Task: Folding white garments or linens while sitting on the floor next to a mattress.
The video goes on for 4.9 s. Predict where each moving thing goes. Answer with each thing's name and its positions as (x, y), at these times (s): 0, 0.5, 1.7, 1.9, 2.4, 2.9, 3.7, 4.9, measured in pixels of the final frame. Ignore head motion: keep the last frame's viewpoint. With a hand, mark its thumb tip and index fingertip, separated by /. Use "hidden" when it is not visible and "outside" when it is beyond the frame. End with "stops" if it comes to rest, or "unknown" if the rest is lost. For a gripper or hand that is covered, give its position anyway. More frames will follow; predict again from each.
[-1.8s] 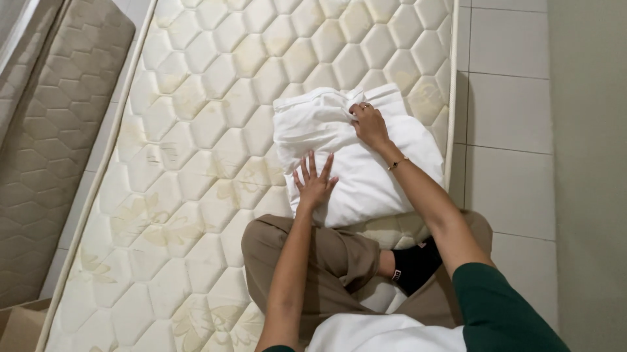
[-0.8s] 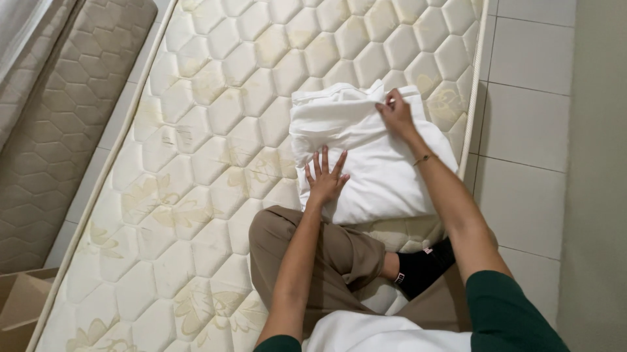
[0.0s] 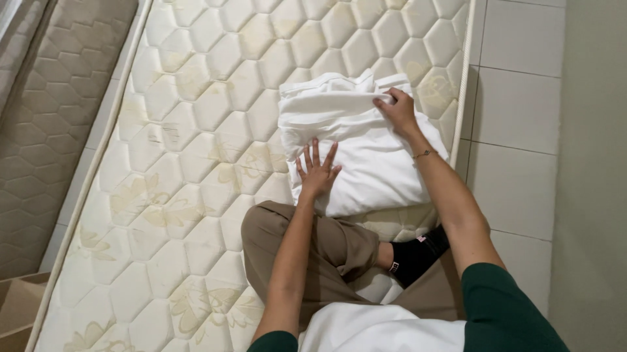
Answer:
right hand: (374, 102)/(382, 101) (388, 93)/(398, 81) (280, 72)/(283, 53) (292, 65)/(291, 48) (326, 116)/(328, 106) (339, 103)/(342, 94) (353, 87)/(360, 84) (375, 92)/(375, 87)

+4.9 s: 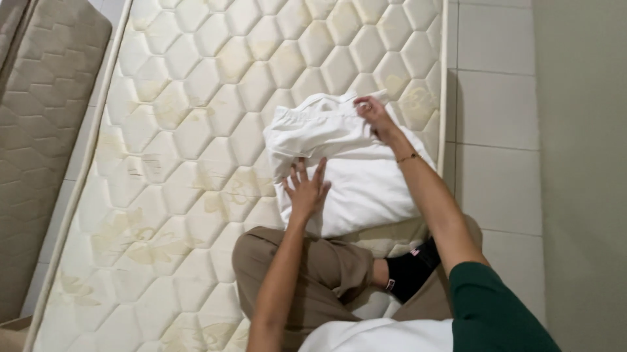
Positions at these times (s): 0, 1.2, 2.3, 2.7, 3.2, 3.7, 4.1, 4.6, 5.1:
white fitted sheet: (348, 166) (342, 156) (353, 162) (357, 182) (356, 177) (359, 177) stops
left hand: (330, 182)/(323, 158) (281, 135)/(290, 112) (297, 166)/(282, 159) (302, 183)/(299, 176) (296, 164)/(289, 164) (297, 169)/(267, 148) (300, 172)/(280, 144) (306, 169)/(291, 145) (299, 167)/(286, 147)
right hand: (356, 109)/(356, 104) (355, 102)/(355, 98) (405, 166)/(421, 154) (407, 187)/(412, 175) (406, 174)/(418, 163) (401, 167)/(427, 147) (398, 175)/(418, 150) outside outside

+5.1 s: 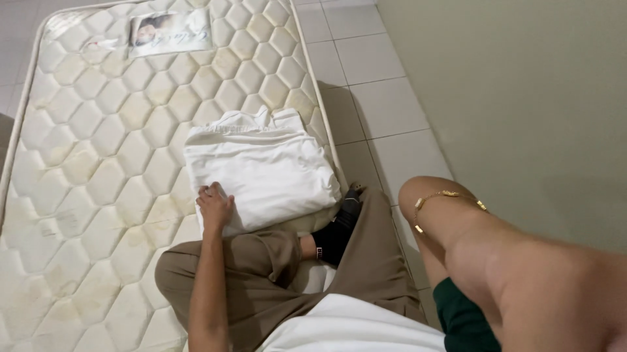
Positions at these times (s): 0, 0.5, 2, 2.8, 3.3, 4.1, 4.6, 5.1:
white fitted sheet: (261, 173) (261, 173) (256, 186) (260, 212) (256, 187) (247, 173) (251, 182) (263, 199)
left hand: (226, 197)/(208, 182) (220, 195)/(203, 181) (250, 178)/(236, 162) (245, 174)/(232, 158) (237, 184)/(226, 169) (232, 188)/(219, 174) (228, 180)/(217, 166) (225, 171)/(216, 157)
right hand: (507, 9)/(502, 0) (508, 4)/outside (266, 175)/(263, 157) (264, 173)/(256, 157) (270, 163)/(264, 151) (275, 169)/(270, 155) (266, 177)/(267, 155) (262, 169)/(258, 149)

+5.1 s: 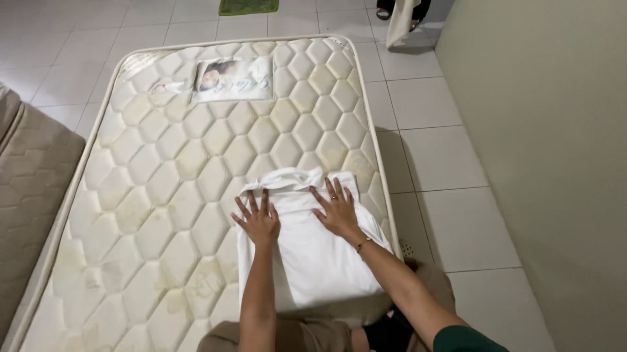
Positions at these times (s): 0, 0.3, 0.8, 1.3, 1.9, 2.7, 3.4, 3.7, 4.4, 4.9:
white fitted sheet: (309, 240) (314, 251) (311, 229) (310, 222) (318, 217) (300, 262) (360, 280) (383, 232) (442, 267) (439, 274)
left hand: (272, 205)/(265, 188) (274, 204)/(268, 187) (276, 212)/(263, 197) (268, 238)/(243, 240) (282, 260)/(270, 233) (335, 317)/(265, 282) (387, 288)/(392, 264) (359, 200)/(374, 200) (400, 239)/(393, 238) (405, 238)/(403, 234)
right hand: (313, 209)/(311, 187) (316, 209)/(310, 190) (322, 201)/(318, 183) (334, 228)/(331, 209) (343, 242)/(338, 223) (359, 295)/(365, 273) (407, 300)/(413, 276) (456, 260)/(452, 244) (486, 284)/(479, 261) (466, 287)/(463, 272)

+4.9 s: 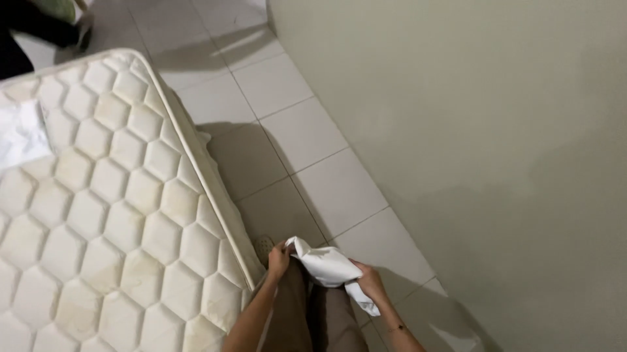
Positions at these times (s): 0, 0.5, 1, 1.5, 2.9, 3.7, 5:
white fitted sheet: (330, 267) (328, 280) (330, 289) (309, 264) (234, 112) (203, 99) (83, 88)
left hand: (292, 242)/(290, 237) (296, 251)/(297, 245) (290, 274)/(275, 265) (292, 273)/(268, 242) (230, 87)/(228, 87) (206, 98)/(195, 89) (61, 49)/(70, 64)
right hand: (354, 272)/(350, 257) (354, 295)/(354, 284) (357, 294)/(348, 281) (333, 260)/(325, 248) (263, 74)/(249, 70) (210, 80)/(207, 81) (108, 88)/(109, 105)

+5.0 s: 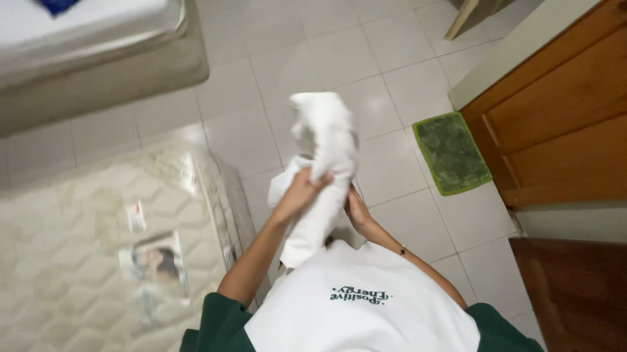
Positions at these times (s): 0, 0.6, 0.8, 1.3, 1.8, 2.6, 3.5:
white fitted sheet: (323, 176) (429, 142) (432, 127) (370, 83) (364, 101) (393, 31) outside
left hand: (330, 177)/(330, 176) (430, 157)/(435, 156) (432, 129)/(434, 128) (354, 61)/(350, 69) (379, 97)/(379, 92) (337, 18)/(341, 11) outside
right hand: (344, 185)/(339, 177) (404, 117)/(389, 113) (423, 110)/(404, 108) (445, 82)/(438, 80) (400, 107)/(411, 82) (411, 42)/(416, 14) outside

